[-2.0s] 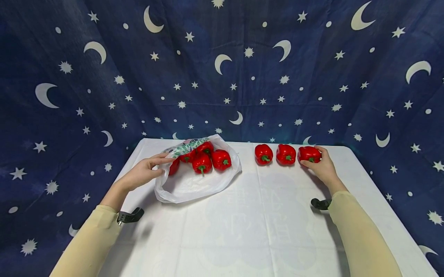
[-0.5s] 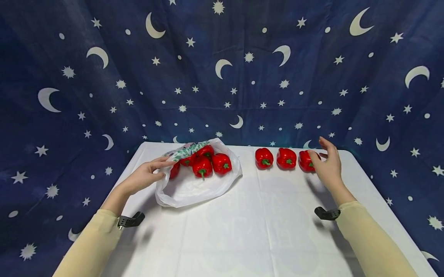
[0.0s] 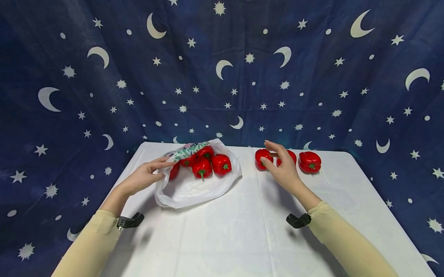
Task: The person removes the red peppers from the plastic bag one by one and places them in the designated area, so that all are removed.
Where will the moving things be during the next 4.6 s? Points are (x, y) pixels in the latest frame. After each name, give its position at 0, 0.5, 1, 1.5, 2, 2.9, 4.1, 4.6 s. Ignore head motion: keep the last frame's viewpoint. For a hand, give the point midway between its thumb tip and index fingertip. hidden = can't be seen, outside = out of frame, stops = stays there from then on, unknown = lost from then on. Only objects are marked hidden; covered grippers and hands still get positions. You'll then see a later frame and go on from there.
right hand: (265, 151) (232, 160) (222, 160) (219, 160) (220, 162) (221, 167) (224, 169) (230, 167)

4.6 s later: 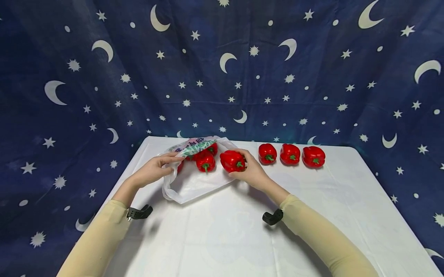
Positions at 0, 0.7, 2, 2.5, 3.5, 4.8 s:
red bell pepper: (232, 162) (257, 153) (330, 144) (344, 150) (339, 158) (339, 157)
right hand: (233, 162) (259, 153) (336, 144) (349, 149) (346, 159) (350, 157)

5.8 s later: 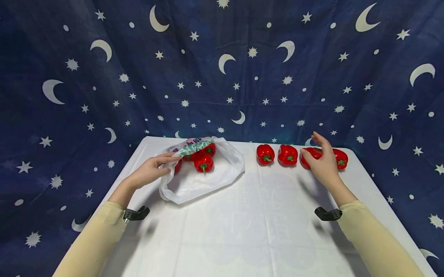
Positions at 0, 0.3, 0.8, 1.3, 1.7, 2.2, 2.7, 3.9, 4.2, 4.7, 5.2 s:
right hand: (311, 141) (284, 145) (235, 163) (211, 163) (206, 160) (206, 161) (208, 161) (201, 166) stops

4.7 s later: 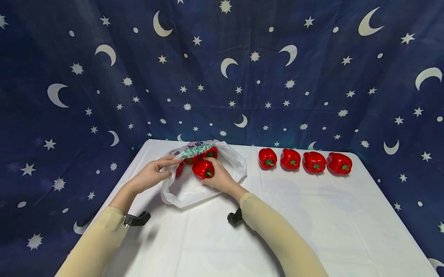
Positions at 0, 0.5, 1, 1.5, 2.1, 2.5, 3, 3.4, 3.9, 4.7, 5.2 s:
red bell pepper: (203, 169) (204, 170) (214, 172) (238, 171) (263, 176) (271, 180) stops
right hand: (203, 170) (205, 171) (214, 173) (240, 172) (265, 178) (273, 181) (273, 182) (273, 182) (272, 183) (271, 168) (226, 171)

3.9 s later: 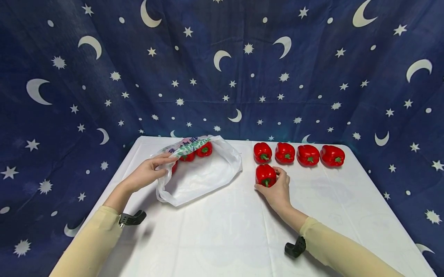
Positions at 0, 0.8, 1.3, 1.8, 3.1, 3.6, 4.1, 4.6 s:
left hand: (172, 166) (170, 162) (168, 159) stops
right hand: (268, 178) (267, 163) (222, 167) (196, 169) (170, 163) (175, 161) (170, 168) (176, 172)

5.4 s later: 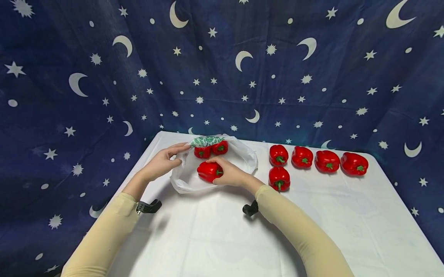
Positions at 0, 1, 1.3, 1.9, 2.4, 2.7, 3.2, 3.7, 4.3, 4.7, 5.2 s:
red bell pepper: (210, 172) (210, 172) (210, 172) (211, 171) (213, 169) (216, 166) (223, 161) (240, 154) (280, 154) (300, 158) (309, 168)
right hand: (211, 172) (212, 171) (212, 171) (212, 171) (215, 170) (217, 167) (225, 162) (243, 156) (283, 153) (303, 159) (314, 169)

